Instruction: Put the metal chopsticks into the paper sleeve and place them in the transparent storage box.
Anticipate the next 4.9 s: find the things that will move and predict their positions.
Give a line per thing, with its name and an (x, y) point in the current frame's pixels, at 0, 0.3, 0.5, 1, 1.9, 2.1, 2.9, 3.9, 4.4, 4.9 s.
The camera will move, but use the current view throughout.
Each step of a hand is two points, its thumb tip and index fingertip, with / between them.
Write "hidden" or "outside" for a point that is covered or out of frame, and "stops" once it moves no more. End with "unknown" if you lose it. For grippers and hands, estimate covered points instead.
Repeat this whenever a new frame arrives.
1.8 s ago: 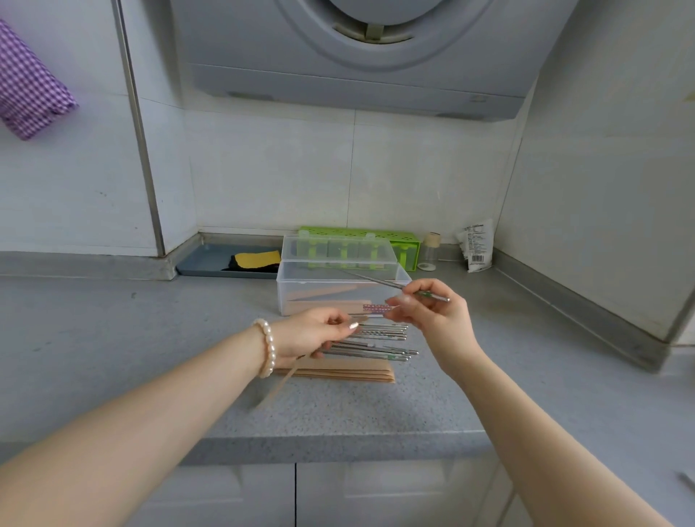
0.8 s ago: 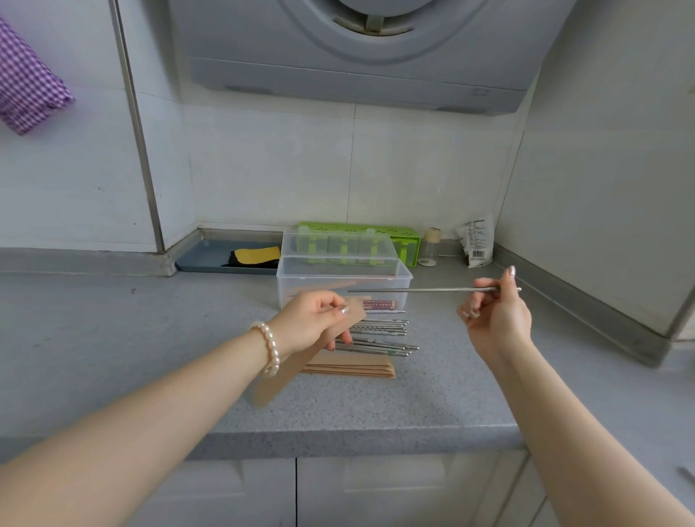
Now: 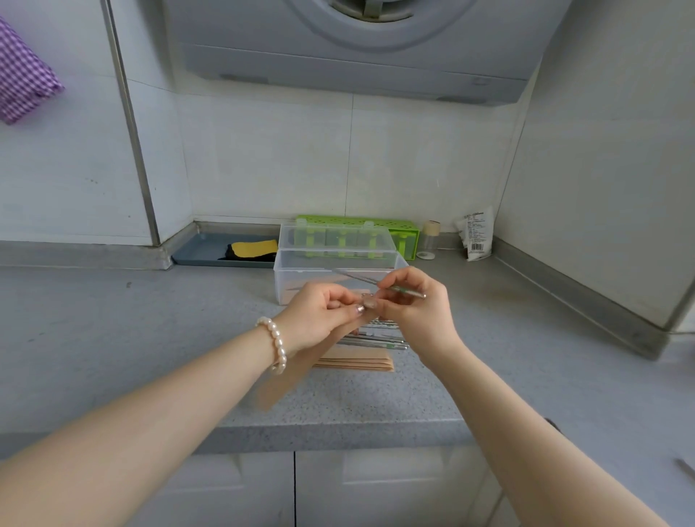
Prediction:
brown paper sleeve: (309, 356) (309, 351) (310, 349) (311, 320) (317, 315) (313, 321) (309, 329) (294, 320) (306, 326) (333, 341)
metal chopstick: (378, 283) (379, 290) (380, 288) (384, 290) (387, 297) (385, 298) (386, 299) (448, 289) (438, 297) (421, 308)
left hand: (364, 306)/(370, 308) (363, 306)/(363, 316) (361, 313)/(363, 316) (368, 331)/(367, 301) (372, 334)/(371, 301) (372, 336)/(362, 319) (374, 333)/(370, 318) (348, 320)/(350, 299) (360, 329)/(357, 305) (360, 316)/(366, 309)
right hand: (367, 306)/(381, 291) (370, 305)/(382, 293) (374, 303)/(386, 290) (377, 318)/(392, 293) (381, 325)/(392, 300) (379, 327)/(393, 300) (375, 328)/(394, 302) (519, 253)/(493, 279) (501, 260)/(479, 284) (458, 273)/(446, 295)

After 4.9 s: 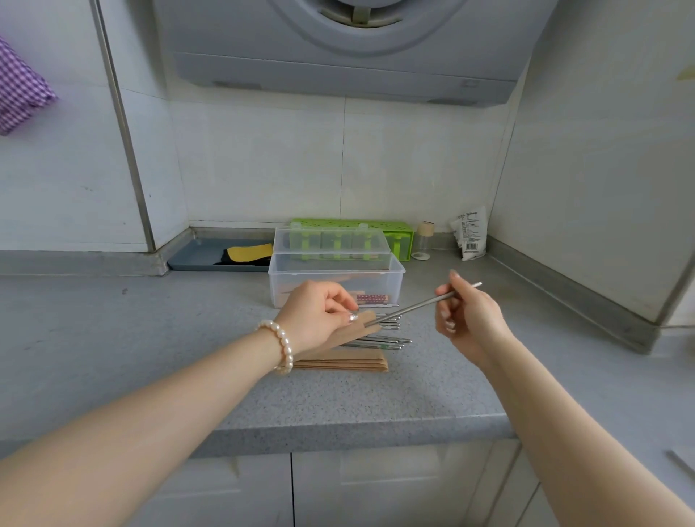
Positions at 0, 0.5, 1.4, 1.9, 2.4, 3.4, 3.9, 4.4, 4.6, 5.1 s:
brown paper sleeve: (326, 342) (327, 344) (275, 358) (274, 364) (272, 364) (284, 369) (292, 365) (288, 363) (294, 360) (385, 242)
metal chopstick: (413, 308) (376, 323) (340, 321) (344, 324) (344, 330) (357, 334) (361, 329) (358, 325) (361, 317) (440, 245)
metal chopstick: hidden hidden (347, 343) (352, 340) (384, 310) (401, 311) (371, 325) (362, 325) (363, 319) (436, 247)
left hand: (352, 317)/(358, 310) (354, 318)/(358, 310) (315, 337)/(318, 324) (319, 342)/(323, 333) (313, 351)/(319, 338) (330, 356)/(336, 342) (338, 350)/(344, 338) (331, 348)/(339, 336) (338, 342)/(343, 330) (296, 303)/(298, 304)
right hand: (448, 273)/(437, 294) (373, 308)/(370, 329) (388, 347)/(392, 342) (391, 343)/(383, 338) (444, 273)/(440, 281) (466, 271)/(460, 286) (394, 296)/(378, 318) (378, 306)/(370, 325) (379, 305)/(377, 310) (457, 248)/(460, 250)

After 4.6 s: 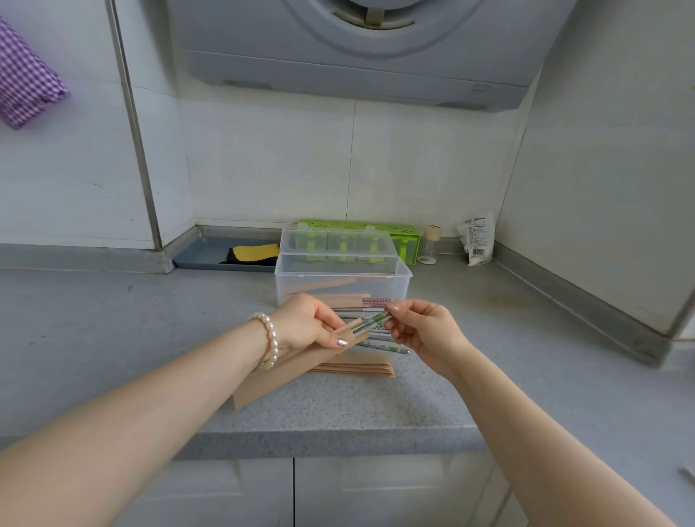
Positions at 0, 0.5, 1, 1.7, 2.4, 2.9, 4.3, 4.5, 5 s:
brown paper sleeve: (300, 363) (394, 246) (339, 280) hidden hidden hidden hidden hidden hidden
metal chopstick: (369, 322) (449, 251) hidden hidden hidden hidden hidden hidden hidden
metal chopstick: (372, 325) (447, 253) hidden hidden hidden hidden hidden hidden hidden
brown paper sleeve: hidden (330, 358) (342, 358) (340, 359) (339, 352) (326, 341) (311, 368) (307, 372) (303, 370)
metal chopstick: (378, 347) (378, 347) (378, 347) (353, 318) (354, 294) (389, 261) (415, 280) (420, 265) (437, 290)
left hand: (345, 347)/(350, 335) (302, 306)/(305, 306) (336, 363)/(328, 346) (330, 366)/(328, 346) (328, 347)/(325, 344) (326, 334)/(334, 332) (355, 345)/(358, 337) (350, 338)/(354, 335) (348, 334)/(353, 334)
right hand: (387, 310)/(384, 315) (467, 254)/(470, 256) (397, 260)/(398, 275) (392, 346)/(397, 342) (404, 319)/(404, 322) (413, 301)/(394, 299) (410, 290)/(405, 289) (480, 251)/(451, 261) (511, 244)/(484, 265)

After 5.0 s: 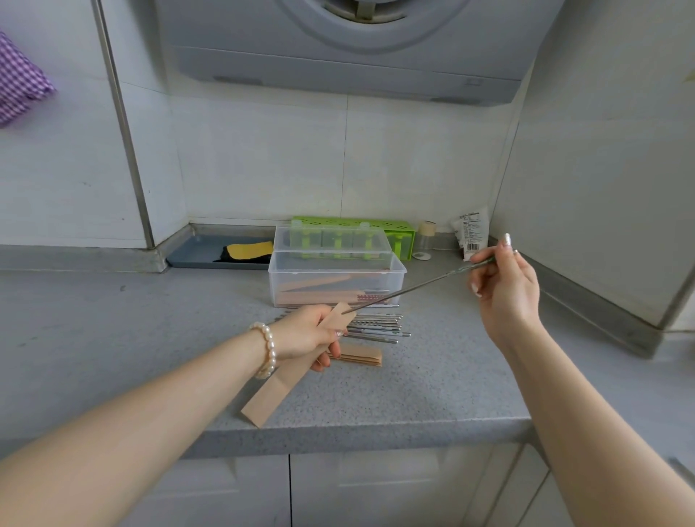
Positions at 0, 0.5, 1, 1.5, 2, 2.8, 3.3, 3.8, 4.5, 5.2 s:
brown paper sleeve: (296, 367) (297, 372) (296, 390) (299, 389) (291, 386) (263, 375) (266, 379) (277, 382) (290, 381) (286, 375)
metal chopstick: (424, 284) (420, 300) (403, 328) (390, 328) (373, 339) (332, 321) (337, 328) (354, 332) (367, 328) (359, 322)
metal chopstick: hidden hidden hidden hidden hidden (355, 330) (365, 308) (403, 307) (373, 326) (363, 325)
left hand: (342, 331)/(347, 330) (347, 328)/(351, 348) (357, 352)/(350, 369) (357, 341)/(346, 359) (348, 342)/(338, 359) (315, 335)/(308, 345) (322, 344)/(321, 352) (334, 352)/(336, 355) (348, 349)/(347, 358) (342, 342)/(342, 352)
right hand: (502, 238)/(476, 260) (479, 249)/(463, 273) (440, 290)/(451, 297) (428, 292)/(418, 306) (394, 325)/(399, 333) (393, 331)/(393, 331) (412, 301)/(412, 305) (471, 268)/(460, 278) (391, 299)/(392, 316) (374, 300)/(363, 320)

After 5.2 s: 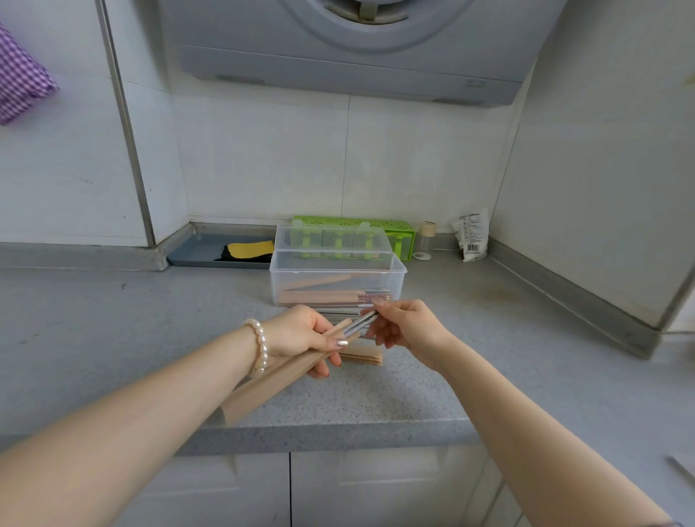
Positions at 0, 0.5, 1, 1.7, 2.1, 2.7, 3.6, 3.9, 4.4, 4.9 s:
brown paper sleeve: (288, 374) (378, 244) (342, 276) hidden hidden hidden hidden hidden hidden hidden
metal chopstick: (361, 322) (440, 251) hidden hidden hidden hidden hidden hidden hidden hidden
metal chopstick: (364, 325) (441, 255) hidden hidden hidden hidden hidden hidden hidden hidden
brown paper sleeve: (363, 352) (363, 352) (332, 328) (333, 337) (335, 343) (337, 347) (366, 305) (352, 309) (344, 305) (307, 347)
metal chopstick: hidden (347, 329) (347, 329) (348, 330) (349, 324) (390, 284) (373, 279) (373, 286) (380, 280) (419, 268)
left hand: (343, 341)/(343, 351) (289, 312)/(291, 315) (328, 340)/(325, 340) (329, 364)/(328, 342) (329, 364)/(325, 342) (331, 359)/(330, 344) (337, 309)/(333, 316) (352, 333)/(340, 307) (358, 310)/(356, 301) (335, 290)/(340, 302)
right hand: (375, 300)/(364, 320) (455, 251)/(453, 254) (388, 247)/(388, 269) (374, 342)/(381, 338) (385, 329)/(386, 332) (457, 276)/(443, 285) (375, 279)/(392, 283) (371, 303)/(392, 286) (401, 273)/(402, 276) (512, 234)/(484, 250)

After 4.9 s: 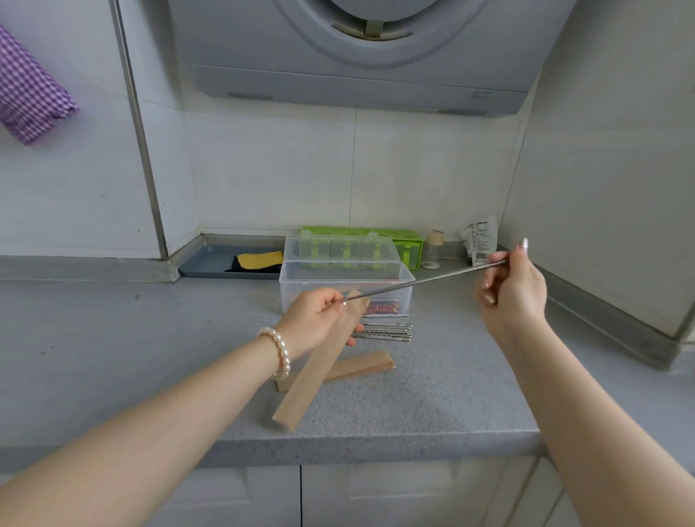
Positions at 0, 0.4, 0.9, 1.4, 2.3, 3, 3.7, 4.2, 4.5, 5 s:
brown paper sleeve: (320, 361) (317, 360) (310, 363) (328, 362) (309, 376) (294, 358) (294, 362) (297, 360) (299, 361) (299, 368)
metal chopstick: (429, 279) (436, 273) (434, 285) (404, 312) (380, 329) (351, 334) (351, 344) (355, 338) (359, 338) (367, 340)
metal chopstick: hidden hidden hidden hidden hidden hidden (356, 322) (374, 272) (435, 320) (424, 321)
left hand: (345, 300)/(349, 313) (344, 298)/(347, 309) (353, 308)/(355, 322) (364, 321)/(366, 336) (363, 350)/(357, 343) (326, 349)/(322, 351) (329, 355)/(324, 356) (333, 350)/(328, 352) (335, 351)/(332, 353) (344, 360)/(341, 357)
right hand: (521, 243)/(494, 260) (532, 224)/(497, 250) (519, 225)/(491, 251) (433, 273)/(423, 296) (395, 310)/(392, 317) (396, 334)/(388, 324) (397, 327)/(400, 326) (433, 288)/(426, 281) (492, 276)/(485, 291) (503, 277)/(490, 293)

